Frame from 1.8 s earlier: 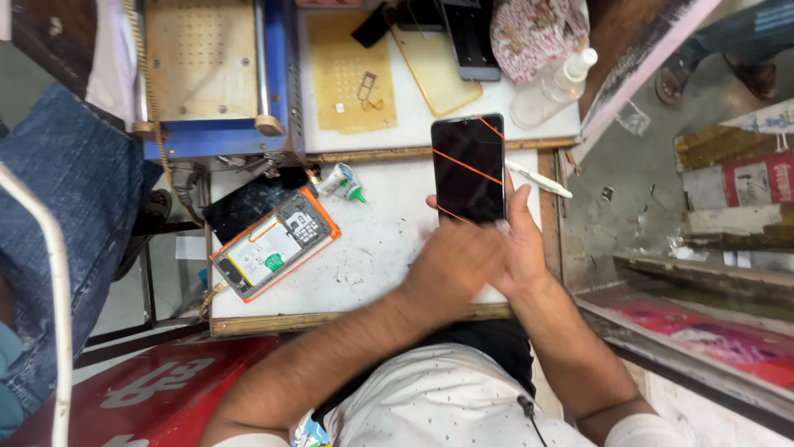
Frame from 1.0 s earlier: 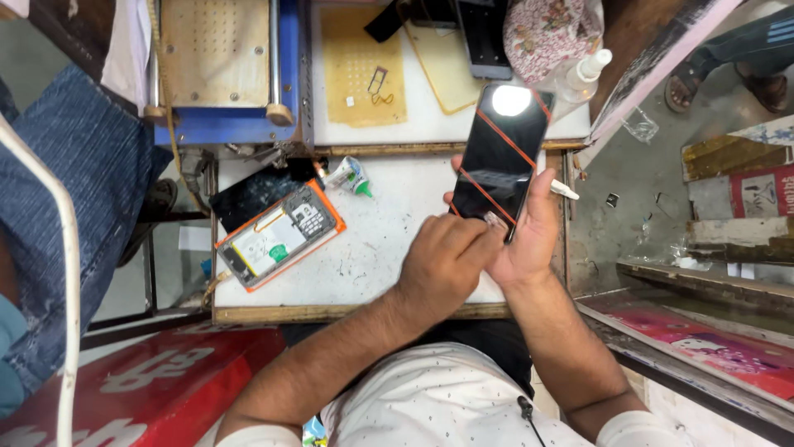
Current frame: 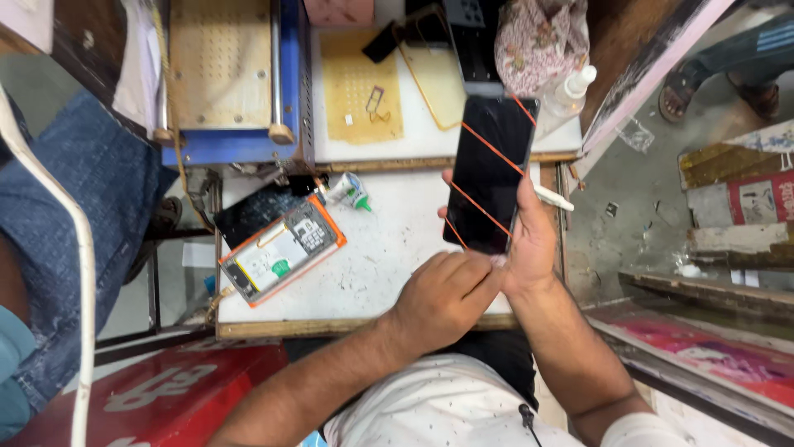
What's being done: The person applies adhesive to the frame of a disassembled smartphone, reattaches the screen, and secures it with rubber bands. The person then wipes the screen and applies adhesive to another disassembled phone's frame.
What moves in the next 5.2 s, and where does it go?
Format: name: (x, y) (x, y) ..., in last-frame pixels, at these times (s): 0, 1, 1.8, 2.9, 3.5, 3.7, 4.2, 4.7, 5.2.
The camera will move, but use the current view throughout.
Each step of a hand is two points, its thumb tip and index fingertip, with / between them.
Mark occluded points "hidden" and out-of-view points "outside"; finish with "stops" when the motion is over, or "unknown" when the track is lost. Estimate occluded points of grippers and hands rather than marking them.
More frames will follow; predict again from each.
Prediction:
black smartphone wrapped in orange rubber bands: (490, 174) (495, 169) (482, 192) (482, 202) (397, 256) (366, 279) (371, 261) (425, 304) (394, 324)
small floral cloth scrap: (498, 260) (496, 241) (416, 184) (454, 232) (410, 216) stops
orange rubber band: hidden hidden hidden hidden (460, 221) (460, 221) (452, 227) (448, 246) (433, 265)
left hand: (485, 281)/(502, 260) (476, 240)/(488, 230) (429, 218)/(433, 201) (422, 242)/(428, 227) (363, 270)/(358, 253) (327, 273)/(313, 245) (359, 249)/(350, 229) (419, 287)/(432, 263) (415, 309)/(424, 290)
right hand: (532, 177)/(470, 159) (532, 189)/(474, 160) (524, 195)/(465, 167) (519, 200)/(475, 181) (452, 265)/(446, 226) (425, 283)/(429, 259) (461, 237)/(463, 229) (446, 244)/(443, 252) (465, 247)/(447, 265)

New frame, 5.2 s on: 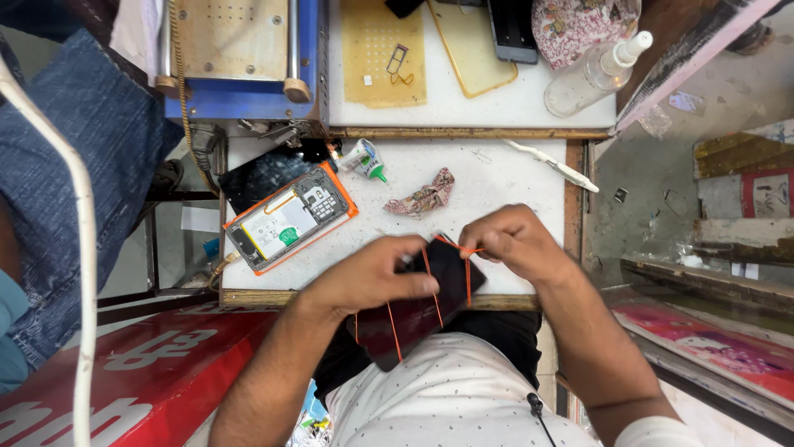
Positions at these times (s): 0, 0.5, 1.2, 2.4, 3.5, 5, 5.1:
black smartphone wrapped in orange rubber bands: (412, 304) (420, 316) (435, 270) (456, 228) (384, 165) (484, 219) (489, 216)
orange rubber band: (459, 247) (451, 258) (435, 239) (470, 210) hidden hidden hidden
left hand: (436, 291)/(444, 272) (438, 317)/(447, 293) (441, 279)/(430, 243) (449, 273)/(430, 185) (444, 220)/(384, 130) (474, 209)/(466, 199) (479, 213)/(471, 205)
right hand: (492, 231)/(469, 248) (493, 237)/(463, 252) (450, 301)/(451, 270) (454, 243)/(450, 216) (444, 253)/(464, 245) (531, 183)/(506, 191) (542, 180)/(516, 194)

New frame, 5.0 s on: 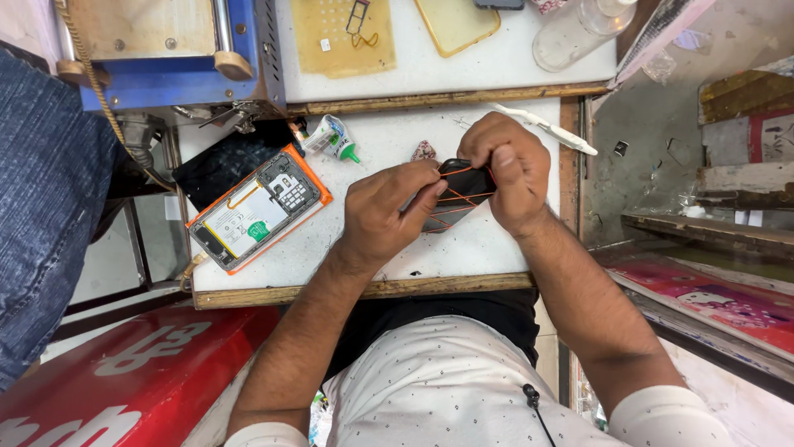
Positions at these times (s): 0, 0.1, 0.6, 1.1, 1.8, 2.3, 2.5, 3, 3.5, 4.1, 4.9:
black smartphone wrapped in orange rubber bands: (454, 196) (460, 191) (462, 194) (449, 202) (454, 198) (445, 179) (447, 192) (433, 163) (462, 197) (419, 207) (367, 238)
left hand: (444, 185)/(432, 175) (450, 188)/(439, 181) (450, 191)/(438, 178) (445, 186)/(442, 173) (445, 186)/(451, 171) (426, 186)/(437, 157) (421, 184)/(439, 158) (418, 172)/(420, 129) (399, 235)/(404, 198) (362, 221)/(336, 153) (349, 311)/(319, 176)
right hand: (502, 151)/(478, 161) (514, 146)/(490, 163) (520, 167)/(502, 164) (470, 177)/(475, 160) (499, 164)/(486, 149) (519, 163)/(502, 111) (489, 176)/(497, 119) (478, 186)/(482, 123) (450, 223)/(465, 178) (504, 187)/(449, 174) (458, 203)/(403, 188)

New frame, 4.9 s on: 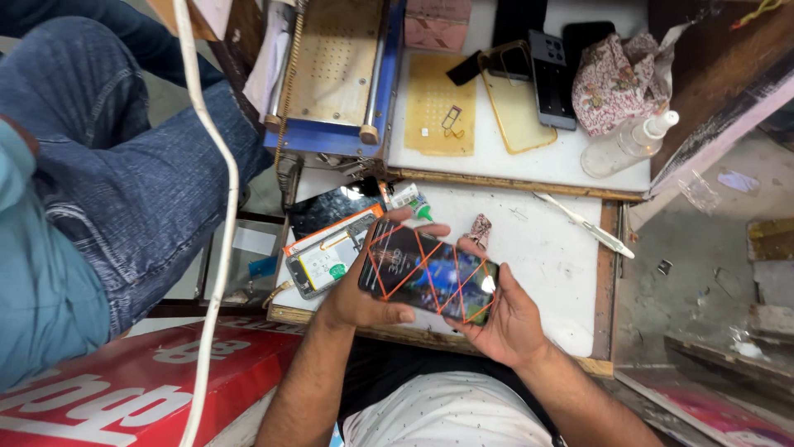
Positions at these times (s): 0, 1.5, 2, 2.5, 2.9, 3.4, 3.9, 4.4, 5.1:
small floral cloth scrap: (478, 232) (478, 232) (478, 232) (480, 249) (541, 246) (552, 245) stops
opened smartphone with orange backing: (333, 253) (333, 253) (347, 256) (348, 257) (421, 285) (468, 284) stops
glue tube with green cap: (411, 201) (411, 201) (411, 201) (411, 201) (411, 201) (411, 201) (479, 184) (503, 112) (503, 112)
left hand: (410, 319)/(408, 217) (98, 113)/(55, 131) (333, 281)/(318, 241) (342, 297)/(333, 241) (404, 317)/(411, 268) (413, 245)/(420, 218) (471, 210)/(485, 182) (474, 198)/(488, 164) (426, 310)/(417, 262)
right hand: (506, 264)/(461, 244) (588, 339)/(575, 344) (529, 318)/(525, 336) (495, 254)/(491, 238) (560, 259)/(554, 239) (585, 287)/(564, 265) (564, 277)/(568, 266) (590, 287)/(594, 283) (495, 325)/(505, 298)

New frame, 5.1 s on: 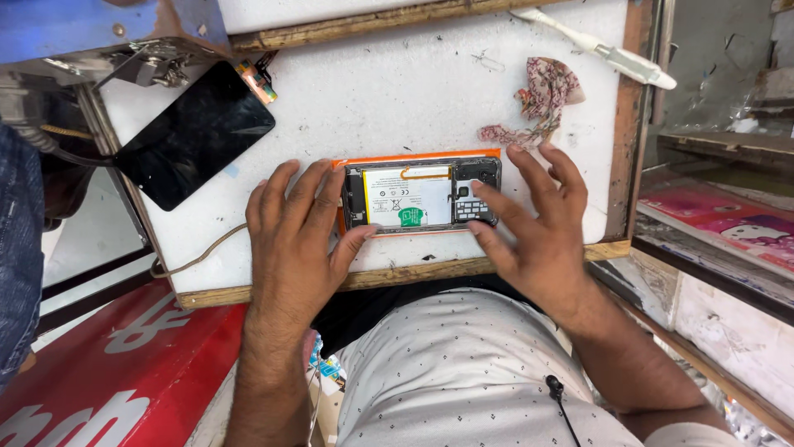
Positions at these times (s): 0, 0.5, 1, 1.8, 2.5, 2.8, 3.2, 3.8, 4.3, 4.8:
opened smartphone with orange backing: (418, 194) (415, 192) (413, 193) (414, 177) stops
left hand: (372, 233)/(338, 172) (373, 244)/(328, 170) (273, 231)/(260, 213) (111, 403)/(111, 351) (330, 226)/(323, 235) (441, 110)/outside outside (334, 134)/(307, 82) (323, 197)/(317, 178) (332, 224)/(330, 211)
right hand: (470, 227)/(478, 188) (466, 227)/(472, 219) (479, 227)/(477, 202) (634, 189)/(614, 189) outside outside outside outside outside outside

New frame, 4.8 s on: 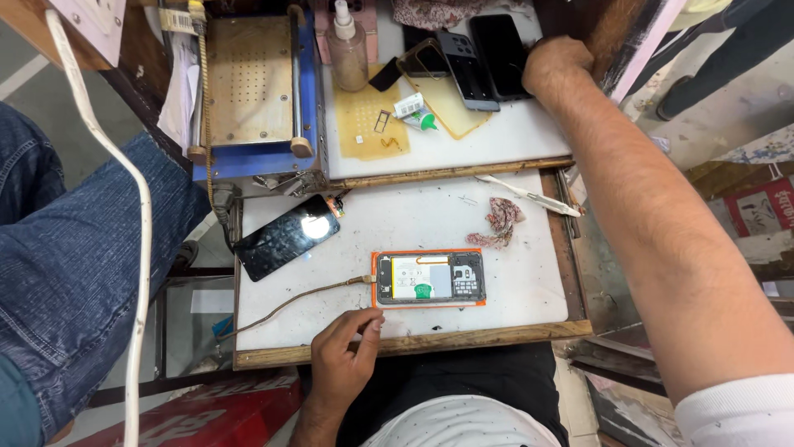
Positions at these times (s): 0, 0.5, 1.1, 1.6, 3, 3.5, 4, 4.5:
red screwdriver with white cap: hidden hidden (545, 254) (548, 269) (349, 303) (228, 223) (268, 228) (286, 224)
left hand: (377, 318)/(377, 308) (336, 298)/(336, 285) (307, 215)/(298, 215) (303, 193)/(294, 187) (353, 302)/(368, 300) (254, 208)/(234, 203) (286, 219)/(282, 220) (308, 215)/(305, 209)
right hand: (545, 65)/(554, 60) (561, 62)/(567, 54) (543, 267)/(538, 248) (546, 279)/(542, 261) (448, 333)/(445, 292) (381, 259)/(378, 251) (339, 223)/(341, 217) (319, 207)/(321, 200)

